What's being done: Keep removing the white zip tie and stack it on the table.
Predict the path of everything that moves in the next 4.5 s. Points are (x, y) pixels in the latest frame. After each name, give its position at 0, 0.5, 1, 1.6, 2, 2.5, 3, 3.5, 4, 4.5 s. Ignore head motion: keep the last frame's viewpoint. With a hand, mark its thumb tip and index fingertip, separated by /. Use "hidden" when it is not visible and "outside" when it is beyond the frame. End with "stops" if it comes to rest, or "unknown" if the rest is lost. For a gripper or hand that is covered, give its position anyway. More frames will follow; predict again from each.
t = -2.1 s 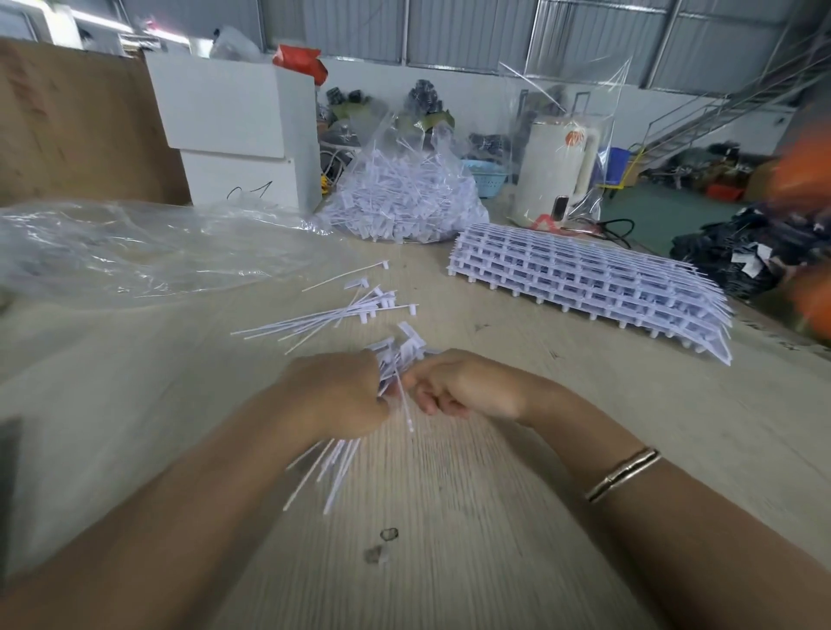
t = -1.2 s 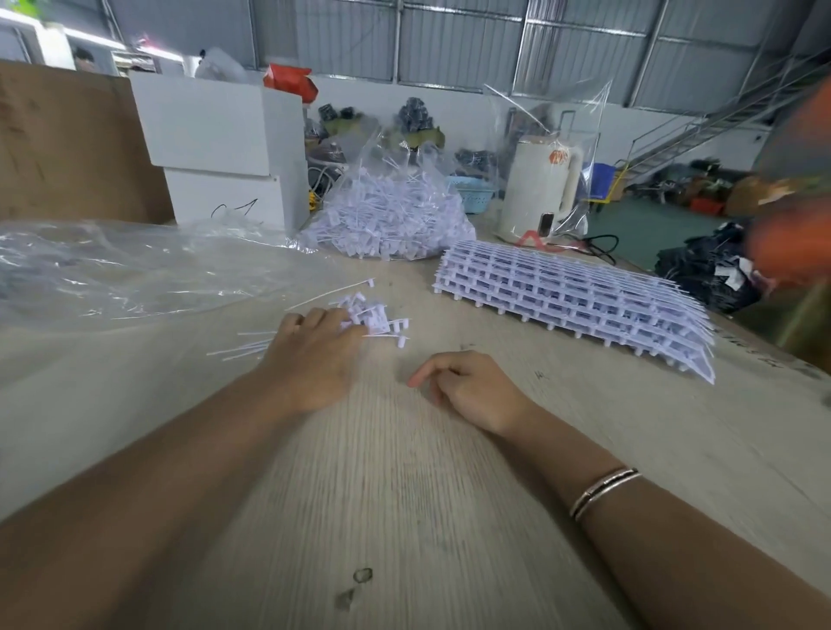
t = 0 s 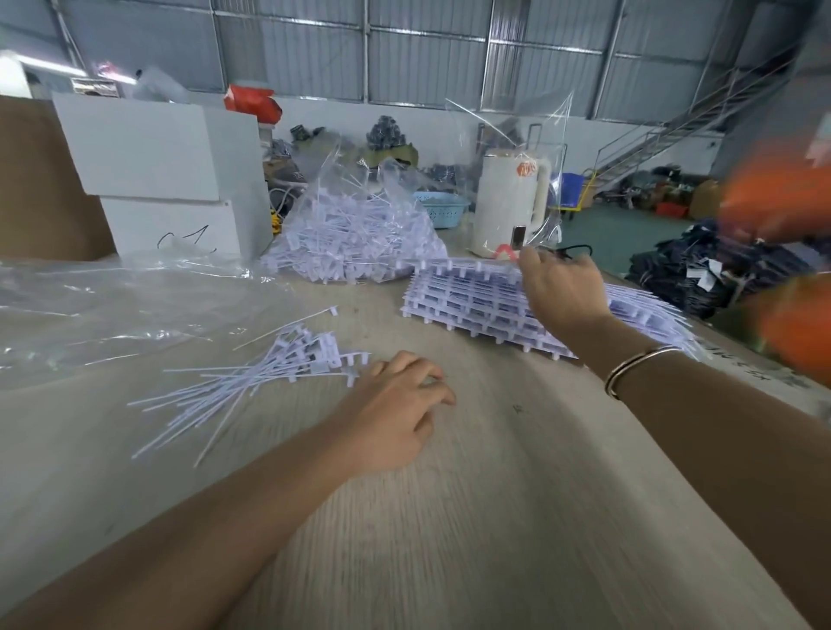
strip of joined white zip ties: (552, 273) (458, 455) (351, 589) (425, 434) (440, 446) (445, 452) (480, 452) (432, 454) (411, 451) (426, 441)
white zip tie: hidden hidden hidden hidden hidden hidden (262, 586) outside stops
white zip tie: hidden hidden hidden hidden hidden hidden hidden hidden (339, 540) (262, 583)
left hand: (433, 408)/(460, 391) (372, 325)/(397, 341) (317, 374)/(347, 385) (301, 395)/(322, 415) (306, 433)/(326, 415) (315, 431)/(317, 430) (296, 419)/(300, 423) (334, 435)/(325, 449) (328, 426)/(324, 441) (318, 441)/(313, 440)
right hand: (545, 272)/(533, 256) (405, 382)/(373, 332) (340, 491)/(296, 479) (414, 389)/(428, 410) (343, 453)/(320, 402) (336, 431)/(348, 419) (373, 382)/(367, 392) (324, 451)/(330, 415) (344, 420)/(348, 445) (331, 444)/(332, 403)

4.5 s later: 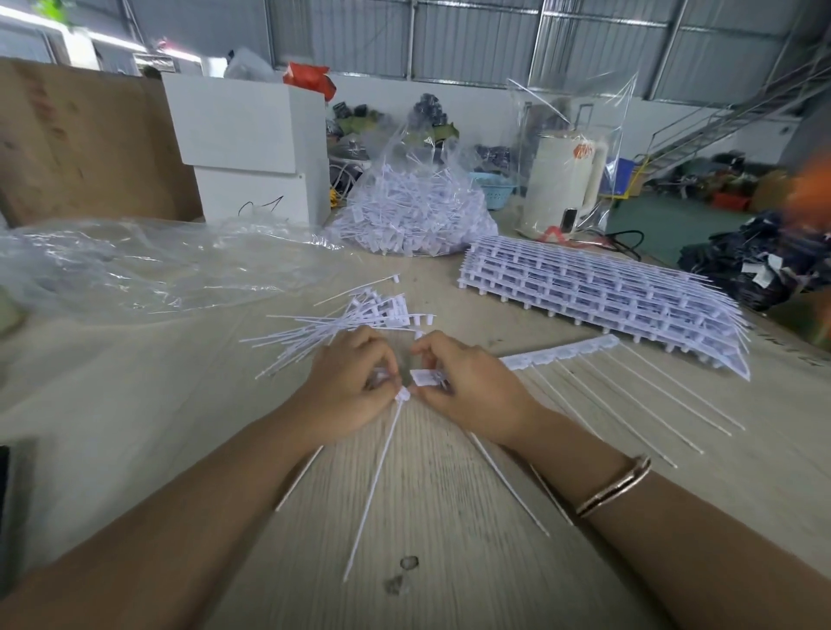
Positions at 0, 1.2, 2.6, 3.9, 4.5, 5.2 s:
strip of joined white zip ties: (519, 361) (490, 366) (488, 364) (443, 366) (490, 369) (479, 365)
white zip tie: hidden (408, 452) (353, 481) stops
left hand: (401, 378)/(395, 378) (397, 354)/(399, 367) (394, 354)/(394, 376) (375, 347)/(386, 368) (398, 356)/(390, 381) (403, 366)/(399, 394)
right hand: (410, 382)/(411, 349) (408, 353)/(403, 369) (417, 368)/(422, 356) (406, 355)/(393, 375) (424, 364)/(440, 375) (415, 378)/(421, 383)

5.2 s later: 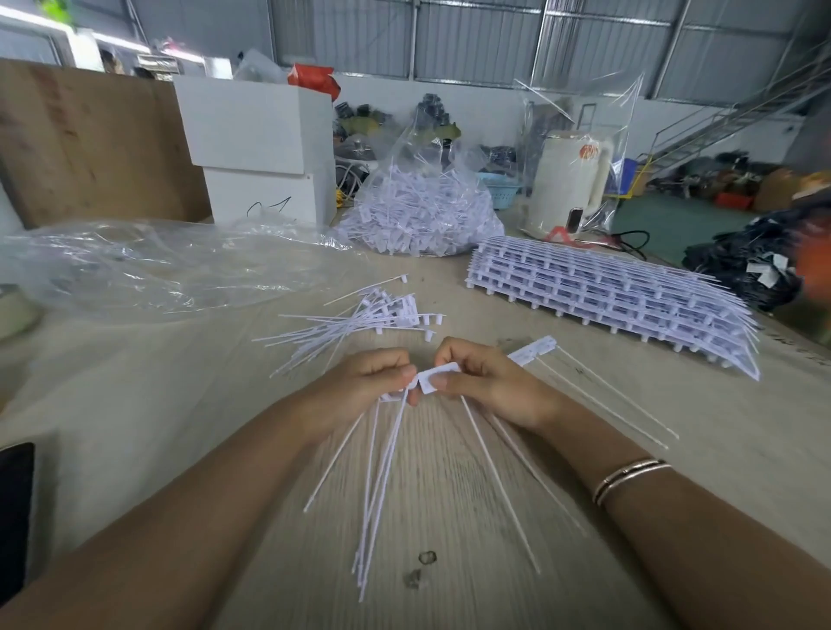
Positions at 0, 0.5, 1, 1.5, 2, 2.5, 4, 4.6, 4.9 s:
strip of joined white zip ties: (491, 364) (495, 333) (504, 356) (501, 362) (483, 371) (495, 374) (481, 362) (469, 366) (509, 367)
left hand: (416, 365)/(413, 391) (392, 345)/(399, 363) (419, 338)/(429, 351) (418, 355)/(413, 379) (421, 350)/(410, 365) (415, 345)/(419, 348) (421, 351)/(424, 367) (421, 355)/(416, 366) (399, 338)/(408, 353)
right hand: (428, 376)/(434, 381) (433, 333)/(424, 335) (444, 332)/(430, 331) (432, 364)/(434, 346) (431, 351)/(427, 372) (419, 380)/(429, 358) (398, 384)/(412, 344) (433, 356)/(427, 367) (467, 319)/(452, 334)

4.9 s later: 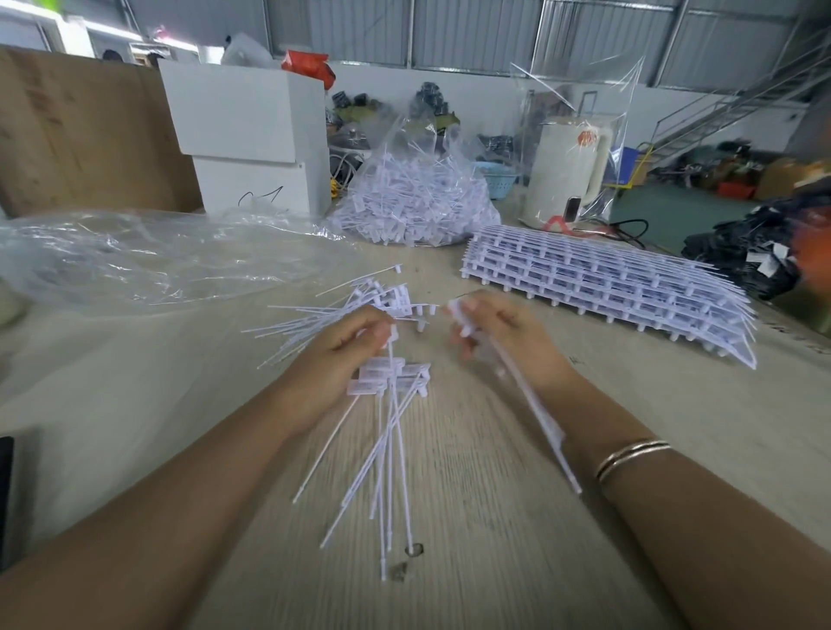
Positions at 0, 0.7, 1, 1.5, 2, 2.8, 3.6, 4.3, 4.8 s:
strip of joined white zip ties: (500, 357) (453, 355) (439, 359) (497, 339) (423, 346) (446, 334) hidden hidden hidden
bunch of white zip ties: hidden hidden hidden hidden hidden (389, 410) (378, 390) (357, 287) (337, 299)
left hand: (387, 328)/(397, 343) (402, 349)/(398, 360) (411, 349)/(401, 367) (397, 342)/(392, 354) (396, 340)/(399, 355) (398, 331)/(379, 351) (411, 388)/(373, 356) (348, 298)/(369, 253) (446, 355)/(473, 326)
right hand: (458, 308)/(442, 324) (405, 366)/(415, 338) (415, 369)/(421, 350) (468, 328)/(466, 327) (408, 368)/(413, 343) (428, 338)/(432, 339) (421, 391)/(394, 401) (488, 340)/(455, 342) (513, 300)/(494, 296)

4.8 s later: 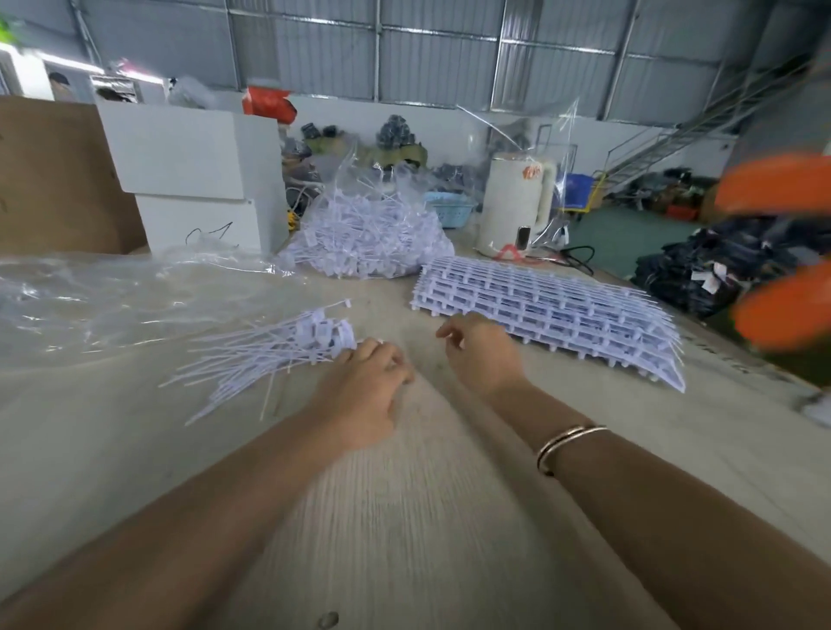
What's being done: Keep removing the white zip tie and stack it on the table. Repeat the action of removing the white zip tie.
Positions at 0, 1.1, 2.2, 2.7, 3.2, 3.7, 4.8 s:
strip of joined white zip ties: (552, 283) (509, 298) (413, 297) (446, 362) (368, 367) (373, 375) (471, 409)
strip of joined white zip ties: hidden (581, 289) (521, 293) (552, 288) (526, 300) (512, 314) (512, 314)
left hand: (389, 396)/(416, 365) (480, 292)/(491, 311) (378, 281)/(390, 284) (399, 307)/(402, 316) (404, 298)/(412, 314) (356, 373)/(368, 379) (316, 387)/(311, 417)
right hand: (455, 337)/(437, 333) (508, 297)/(488, 276) (529, 327)/(514, 306) (561, 294)/(540, 272) (517, 318)/(485, 274) (432, 363)/(415, 347) (388, 403)/(361, 377)

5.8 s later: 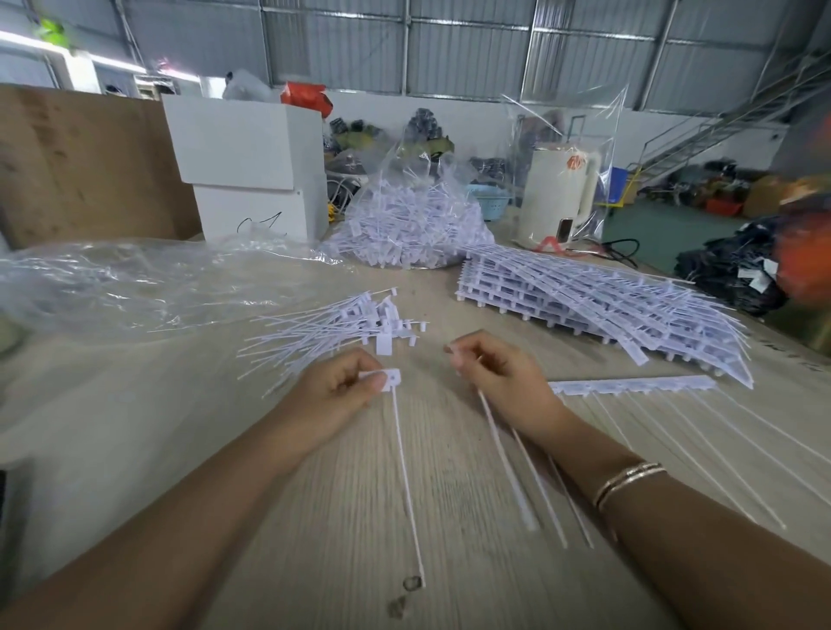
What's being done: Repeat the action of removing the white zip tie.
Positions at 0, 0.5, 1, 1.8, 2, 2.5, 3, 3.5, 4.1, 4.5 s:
strip of joined white zip ties: (578, 387) (529, 386) (523, 387) (524, 384) (517, 380) (517, 384) (568, 388) (518, 387) (492, 390) (473, 383)
white zip tie: (404, 468) (391, 500) stops
white zip tie: hidden hidden (417, 470) (408, 486) stops
white zip tie: hidden hidden hidden hidden hidden (432, 472) (390, 467) (411, 463) stops
left hand: (383, 376)/(382, 389) (408, 385)/(393, 406) (404, 385)/(393, 397) (384, 368)/(397, 365) (410, 381)/(404, 388) (410, 383)/(405, 389) (379, 363)/(378, 377) (405, 378)/(405, 391) (399, 382)/(396, 387) (391, 368)/(397, 379)
right hand: (449, 354)/(445, 356) (401, 411)/(408, 384) (421, 378)/(421, 395) (397, 396)/(403, 362) (389, 400)/(395, 360) (418, 387)/(415, 377) (465, 346)/(454, 354) (392, 397)/(404, 352) (410, 383)/(408, 385) (405, 366)/(398, 387)

